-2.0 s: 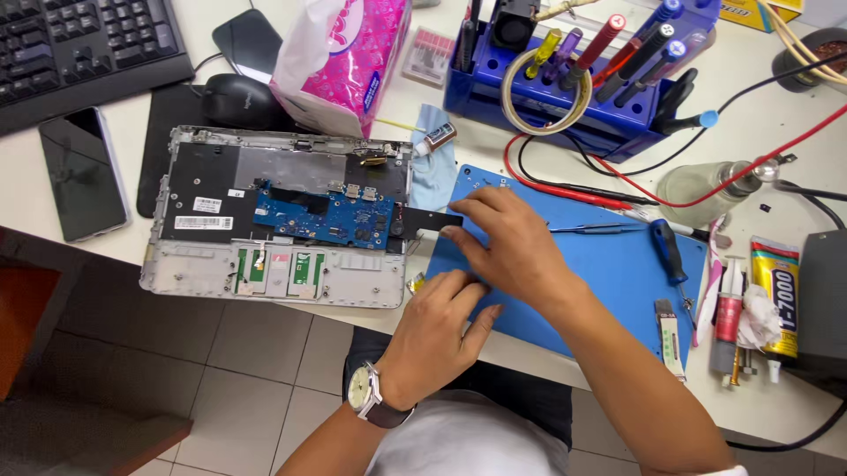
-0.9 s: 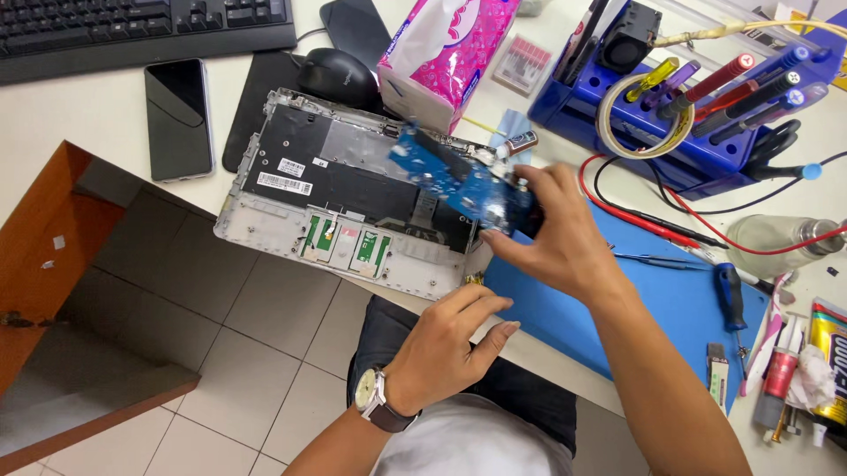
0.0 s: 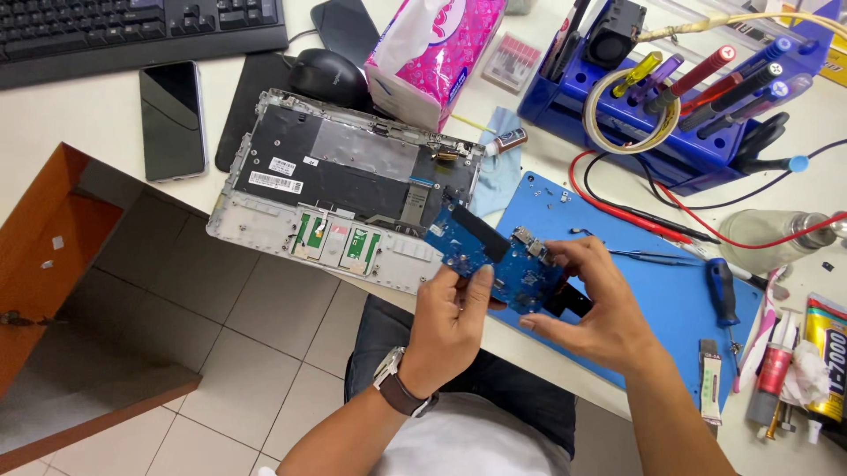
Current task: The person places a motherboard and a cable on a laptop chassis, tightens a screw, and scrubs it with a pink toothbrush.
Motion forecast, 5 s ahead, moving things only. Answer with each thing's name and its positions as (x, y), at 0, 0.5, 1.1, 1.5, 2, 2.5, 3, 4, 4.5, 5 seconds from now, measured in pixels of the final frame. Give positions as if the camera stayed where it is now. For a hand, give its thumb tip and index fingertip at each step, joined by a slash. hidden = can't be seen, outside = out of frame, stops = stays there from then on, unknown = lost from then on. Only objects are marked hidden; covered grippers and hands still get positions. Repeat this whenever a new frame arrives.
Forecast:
blue motherboard: (495, 259) (412, 266) (414, 269) (419, 267) (419, 265) (422, 271) (422, 292) (518, 294) (522, 269) (534, 303)
silver laptop chassis with black keyboard backing: (347, 193) (347, 193) (346, 191) (346, 193) (349, 194) (355, 192) (370, 198) (637, 312) (614, 335) (598, 362)
left hand: (481, 275)/(485, 288) (392, 280)/(409, 273) (394, 277)/(413, 289) (398, 275)/(415, 290) (399, 276)/(415, 286) (404, 279)/(405, 296) (404, 302)/(416, 315) (508, 275)/(525, 276) (524, 244)/(523, 263) (537, 273)/(523, 292)
right hand: (523, 321)/(545, 240) (450, 231)/(469, 218) (449, 239)/(469, 221) (451, 208)/(481, 186) (465, 198)/(468, 199) (458, 190)/(460, 177) (487, 197)/(482, 175) (779, 346)/(771, 311) (731, 344)/(729, 308) (694, 350)/(738, 325)

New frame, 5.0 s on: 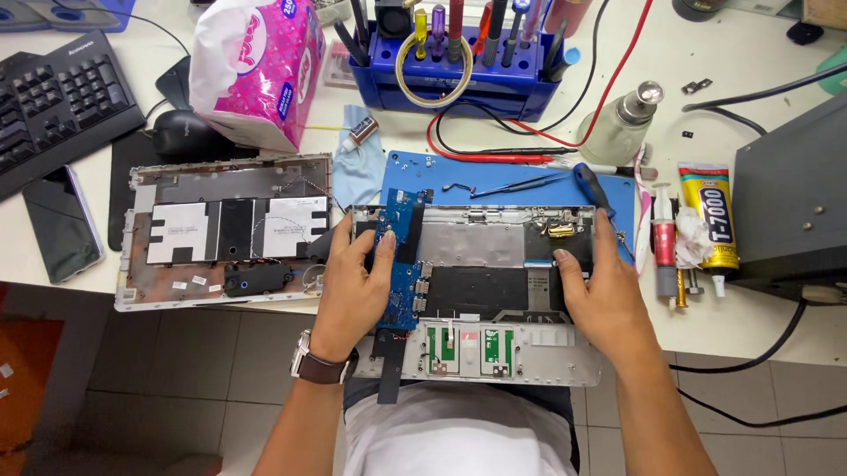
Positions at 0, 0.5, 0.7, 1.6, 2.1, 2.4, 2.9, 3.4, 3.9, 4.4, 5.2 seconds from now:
blue motherboard: (402, 260) (409, 259) (419, 249) (424, 236) (427, 241) (415, 231) (419, 217) (417, 218) (415, 207) (420, 227) (411, 213)
silver laptop chassis with black keyboard backing: (476, 291) (490, 298) (496, 294) (495, 279) (485, 279) (484, 277) (484, 277) (484, 277) (485, 277) (486, 283) (488, 272)
small black cable: (457, 186) (457, 186) (457, 186) (457, 186) (457, 186) (457, 186) (457, 186) (455, 184) (476, 168) stops
metal tweezers: (520, 185) (520, 185) (520, 185) (520, 185) (520, 185) (498, 190) (510, 177) (522, 164) stops
left hand: (388, 233)/(395, 255) (403, 232)/(402, 252) (412, 221)/(410, 242) (415, 211)/(407, 240) (420, 219)/(414, 244) (401, 206)/(400, 244) (400, 203)/(404, 240) (390, 210)/(402, 239) (396, 212)/(408, 215) (399, 235)/(407, 228) (392, 216)/(403, 210)
right hand: (561, 249)/(600, 213) (574, 249)/(599, 221) (582, 244)/(607, 220) (580, 231)/(613, 215) (566, 231)/(597, 216) (520, 190)/(515, 180) (509, 170)/(509, 167) (472, 190)/(473, 186) (506, 226)/(502, 200) (498, 199)/(499, 202) (504, 186)/(508, 191)

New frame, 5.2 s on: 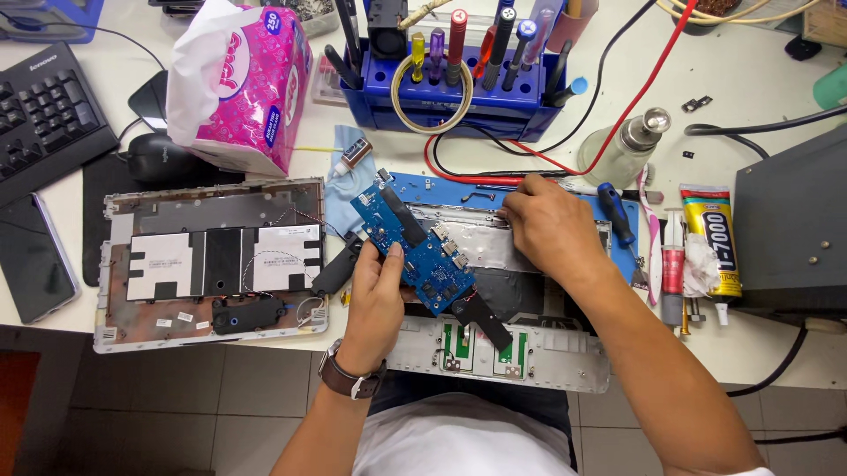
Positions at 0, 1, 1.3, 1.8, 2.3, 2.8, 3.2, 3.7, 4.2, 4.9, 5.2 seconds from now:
blue motherboard: (413, 247) (415, 249) (458, 277) (473, 297) (466, 298) stops
small black cable: (478, 194) (478, 194) (478, 194) (478, 194) (487, 219) (498, 247) (508, 273) (512, 265) (526, 255) (541, 260) (542, 251)
left hand: (391, 247)/(403, 239) (411, 256)/(399, 230) (414, 280)/(395, 309) (460, 298)/(441, 265) (456, 272)/(438, 243) (449, 255)/(443, 229) (508, 287)/(509, 277) (510, 274)/(509, 274) (525, 262)/(522, 262) (538, 265)/(537, 267) (540, 255)/(539, 259)
right hand: (506, 209)/(510, 214) (454, 311)/(469, 231) (500, 321)/(500, 250) (492, 285)/(489, 250) (485, 199)/(475, 201) (467, 218)/(463, 214) (516, 274)/(510, 268) (532, 259)/(529, 246) (562, 228)/(567, 224) (586, 253)/(584, 253) (587, 250)/(585, 239)

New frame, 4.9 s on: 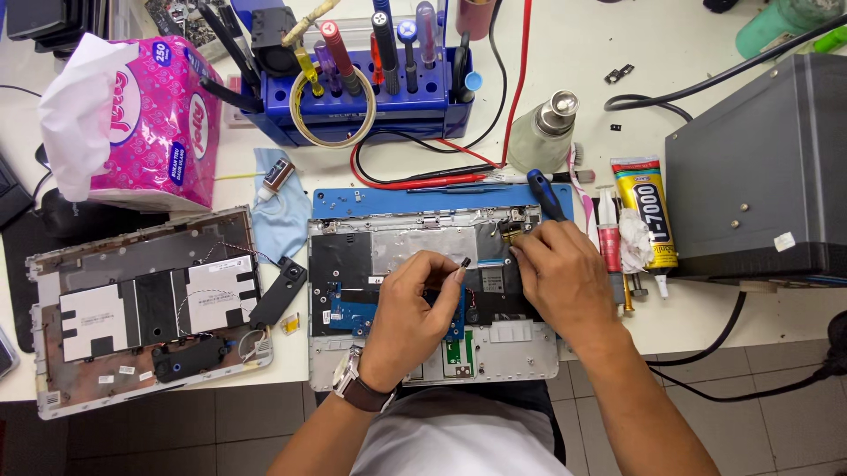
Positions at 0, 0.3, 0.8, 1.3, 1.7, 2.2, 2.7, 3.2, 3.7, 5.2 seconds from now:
small black cable: (463, 264) (463, 255) (464, 246) (468, 229) (464, 228) (467, 225) (468, 221) (469, 227) (472, 243) (485, 215)
left hand: (458, 272)/(459, 273) (459, 261)/(460, 264) (457, 253)/(460, 254) (459, 231)/(462, 236) (457, 234)/(464, 237) (460, 231)/(466, 226) (461, 234)/(459, 202) (466, 246)/(459, 199) (466, 261)/(459, 198) (478, 226)/(477, 228)
right hand: (517, 247)/(515, 247) (514, 245)/(511, 235) (493, 246)/(489, 239) (488, 244)/(490, 237) (489, 241)/(490, 237) (486, 241)/(488, 229) (495, 232)/(490, 210) (481, 227)/(479, 212) (475, 239)/(473, 226) (495, 230)/(493, 212)

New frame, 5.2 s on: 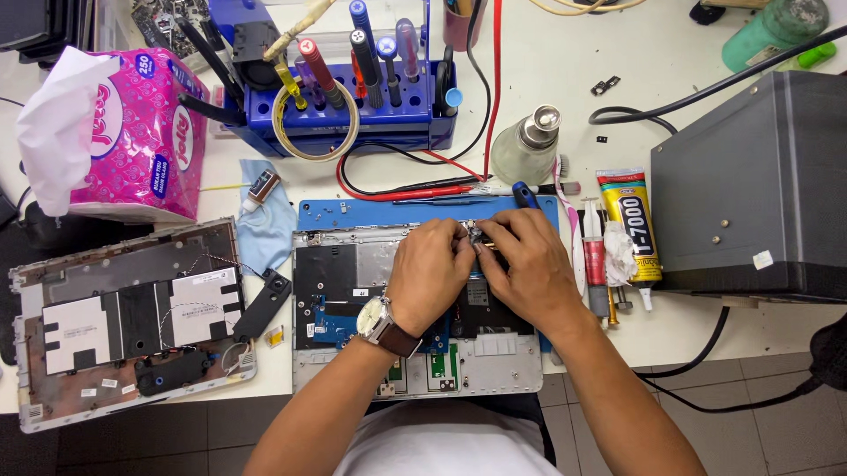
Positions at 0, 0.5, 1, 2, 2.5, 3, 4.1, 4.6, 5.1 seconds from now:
small black cable: (470, 230) (469, 231) (466, 232) (465, 233) (463, 232) (463, 232) (446, 216) (448, 221) (449, 222)
left hand: (463, 241)/(462, 242) (466, 242)/(461, 244) (465, 244)/(462, 246) (462, 250)/(461, 245) (461, 247)/(460, 245) (458, 245)/(459, 244) (430, 220)/(440, 222) (434, 225)/(442, 230) (434, 228)/(442, 233)

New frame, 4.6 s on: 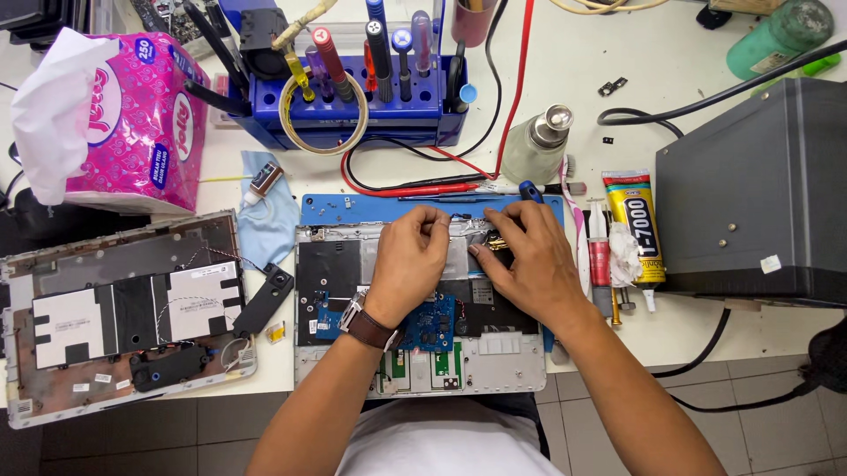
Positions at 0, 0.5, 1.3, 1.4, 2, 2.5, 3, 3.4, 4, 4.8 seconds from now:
left hand: (443, 221)/(450, 226) (442, 224)/(450, 229) (435, 214)/(447, 224) (436, 215)/(447, 225) (437, 216)/(448, 223) (446, 216)/(452, 221) (462, 227)/(464, 230) (470, 239)/(467, 237) stops

